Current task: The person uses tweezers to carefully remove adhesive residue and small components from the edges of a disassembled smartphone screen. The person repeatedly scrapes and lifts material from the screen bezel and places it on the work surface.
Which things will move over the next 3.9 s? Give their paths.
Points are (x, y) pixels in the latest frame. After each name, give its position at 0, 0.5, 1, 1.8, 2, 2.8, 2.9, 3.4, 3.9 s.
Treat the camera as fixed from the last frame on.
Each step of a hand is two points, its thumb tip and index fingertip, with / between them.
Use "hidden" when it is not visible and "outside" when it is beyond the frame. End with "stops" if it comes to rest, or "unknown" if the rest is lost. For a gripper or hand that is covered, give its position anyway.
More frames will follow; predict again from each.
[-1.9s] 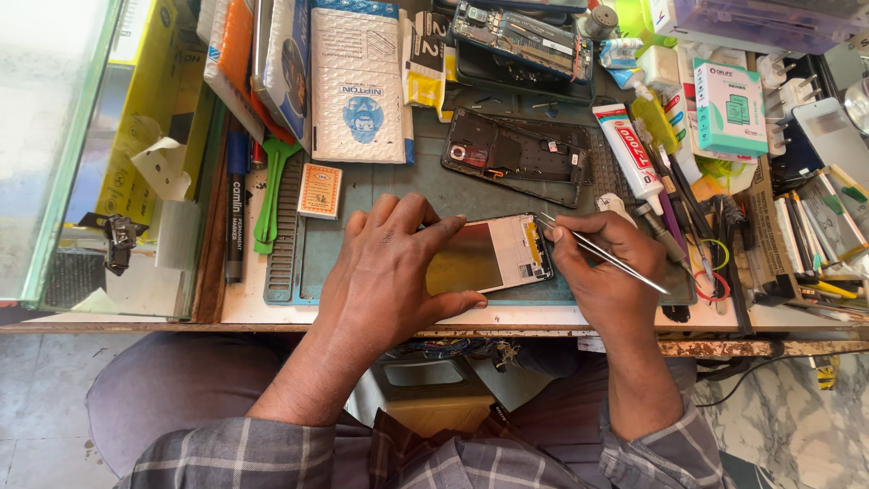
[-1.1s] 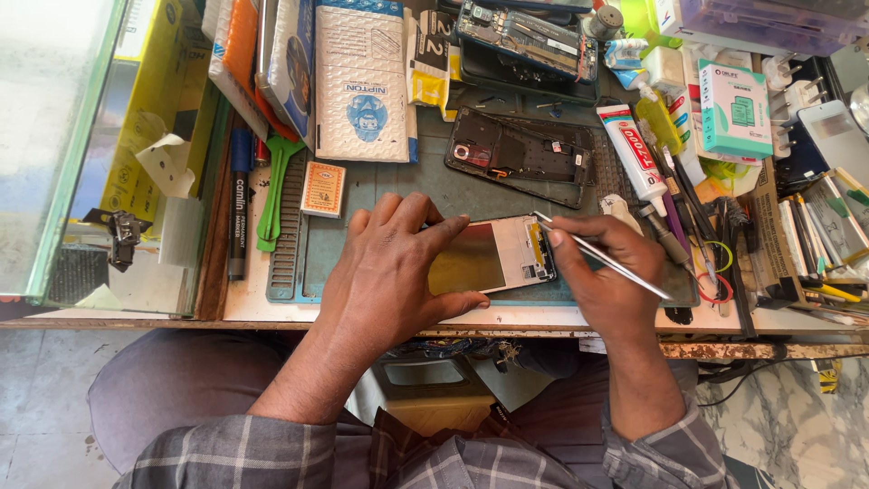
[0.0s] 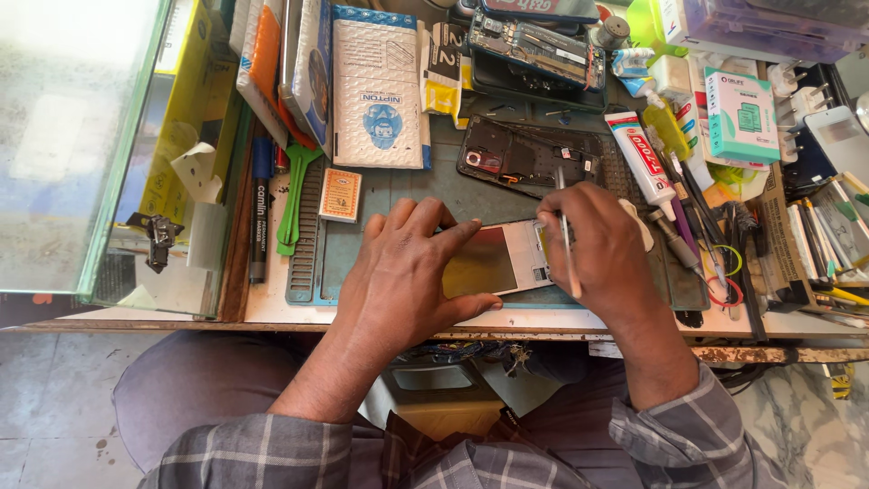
metal tweezers: (568, 238) (622, 258) (641, 281) (637, 266) (634, 259) (626, 271) (625, 272) (609, 274) (609, 276)
left hand: (492, 306)/(474, 225) (491, 305)/(481, 218) (484, 293)/(477, 201) (512, 325)/(508, 251) (514, 320)/(510, 255) (535, 351)/(535, 273) stops
right hand: (545, 215)/(549, 208) (588, 229)/(595, 234) (610, 250)/(607, 243) (598, 253)/(585, 237) (599, 247)/(583, 237) (579, 263)/(578, 249) (581, 263)/(579, 249) (566, 266)/(562, 247) (567, 267)/(565, 248)

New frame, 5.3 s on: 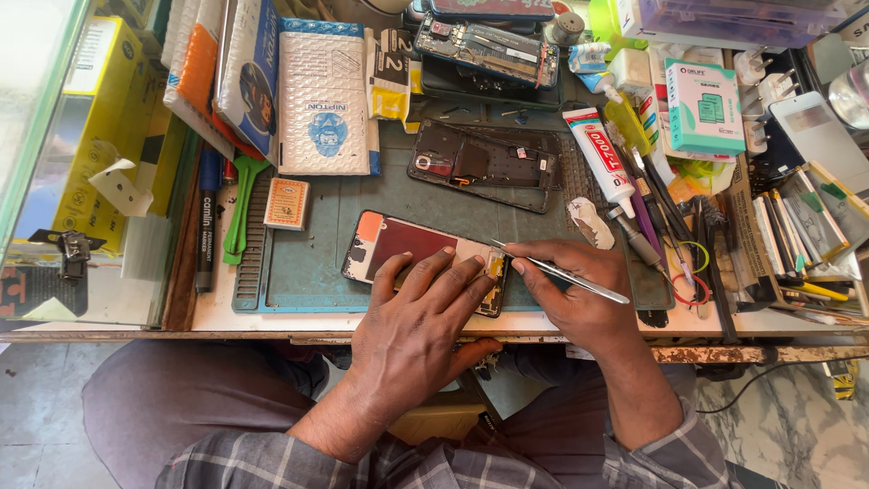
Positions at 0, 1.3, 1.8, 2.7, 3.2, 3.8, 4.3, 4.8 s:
metal tweezers: (562, 273) (570, 272) (549, 273) (561, 269) (551, 268) (526, 261) (517, 251) (499, 241)
right hand: (516, 268)/(514, 246) (526, 260)/(523, 243) (507, 265)/(500, 239) (514, 259)/(511, 238) (505, 260)/(499, 239) (483, 253)/(472, 232) (472, 246)/(464, 228) (452, 239)/(446, 219)

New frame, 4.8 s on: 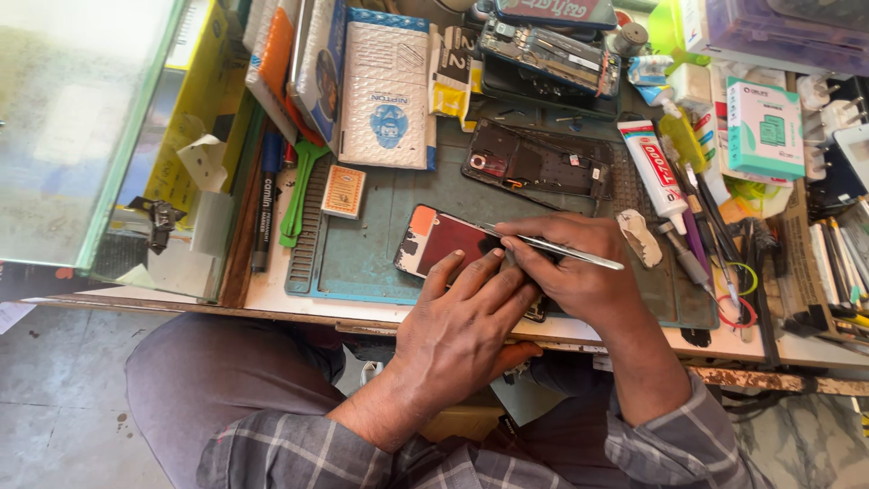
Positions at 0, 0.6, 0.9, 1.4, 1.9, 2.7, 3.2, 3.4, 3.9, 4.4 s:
metal tweezers: (557, 249) (561, 246) (626, 272) (598, 256) (629, 261) (628, 263) (641, 268) (621, 261) (609, 256) (622, 248)
right hand: (508, 243)/(504, 222) (514, 247)/(513, 228) (569, 269)/(568, 256) (550, 255)/(549, 243) (572, 260)/(569, 247) (571, 263)/(568, 248) (577, 266)/(578, 251) (564, 261)/(566, 245) (556, 260)/(556, 246) (567, 258)/(564, 245)

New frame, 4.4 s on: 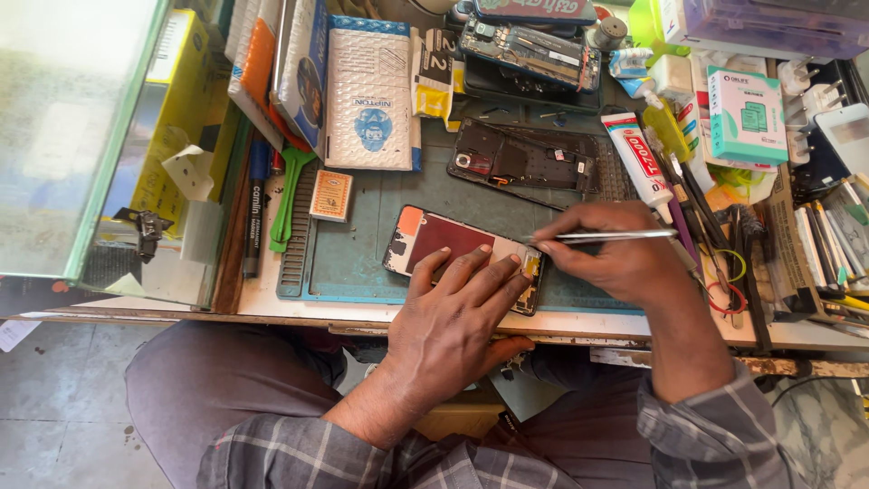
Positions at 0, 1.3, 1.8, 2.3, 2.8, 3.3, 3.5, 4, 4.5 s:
metal tweezers: (602, 236) (589, 228) (586, 234) (583, 237) (573, 229) (560, 230) (575, 235) (579, 234) (561, 238)
right hand: (548, 249)/(544, 236) (537, 242)/(531, 230) (531, 242)/(529, 228) (524, 243)/(522, 229) (520, 241)/(517, 226) (505, 238)/(506, 224) (516, 241)/(515, 226) (518, 238)/(521, 225) (503, 241)/(507, 227)

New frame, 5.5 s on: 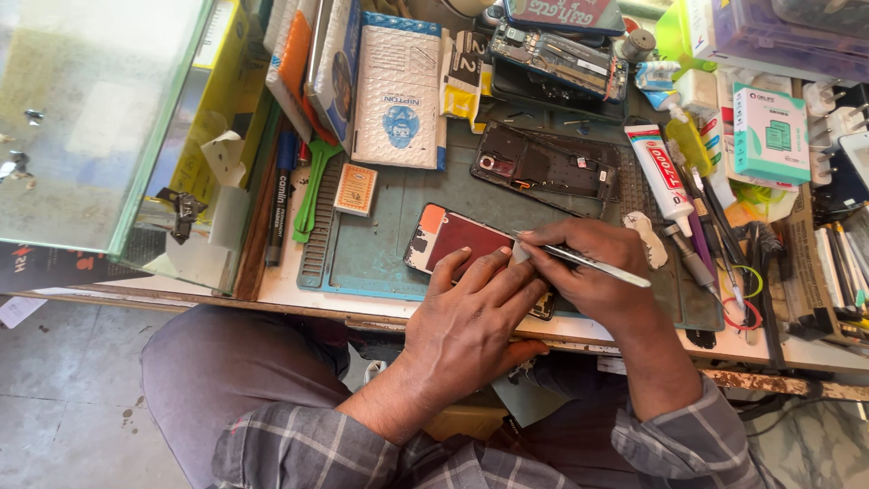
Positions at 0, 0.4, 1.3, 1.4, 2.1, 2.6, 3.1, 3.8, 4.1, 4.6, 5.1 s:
metal tweezers: (584, 261) (585, 262) (586, 244) (581, 245) (579, 261) (599, 268) (618, 268) (591, 250) (600, 248) (601, 257) (590, 256)
right hand: (527, 248)/(534, 237) (527, 249)/(532, 236) (528, 242)/(534, 232) (526, 241)/(530, 230) (537, 247)/(524, 234) (556, 245)/(543, 234) (577, 244)/(562, 236) (539, 233)/(526, 213) (553, 241)/(552, 221) (552, 250)/(549, 239) (541, 250)/(540, 235)

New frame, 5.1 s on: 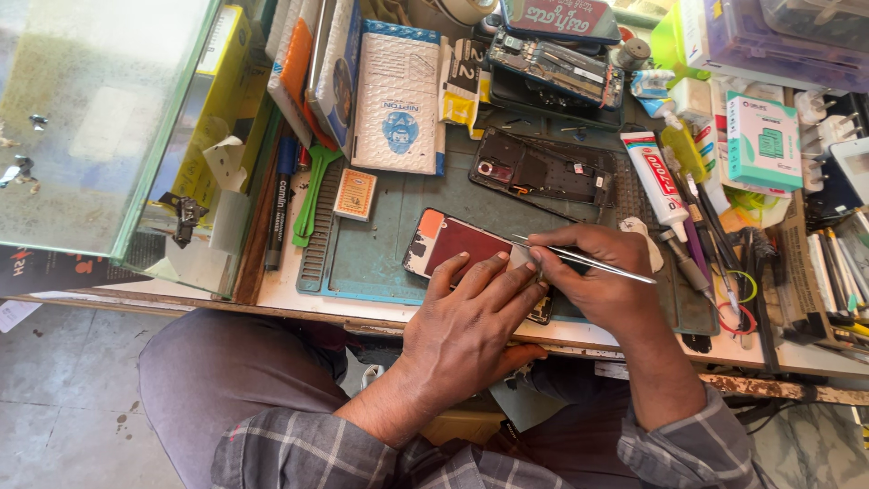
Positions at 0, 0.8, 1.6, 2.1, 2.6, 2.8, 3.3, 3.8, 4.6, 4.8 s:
metal tweezers: (585, 259) (587, 257) (587, 253) (587, 242) (588, 237) (583, 242) (586, 243) (563, 240) (559, 237) (569, 242)
right hand: (536, 254)/(536, 239) (536, 251)/(535, 240) (533, 249)/(535, 239) (532, 246)/(534, 234) (530, 245)/(534, 235) (527, 247)/(530, 235) (530, 245)/(536, 235) (507, 237)/(514, 227) (504, 237)/(513, 227) (512, 240)/(521, 231)

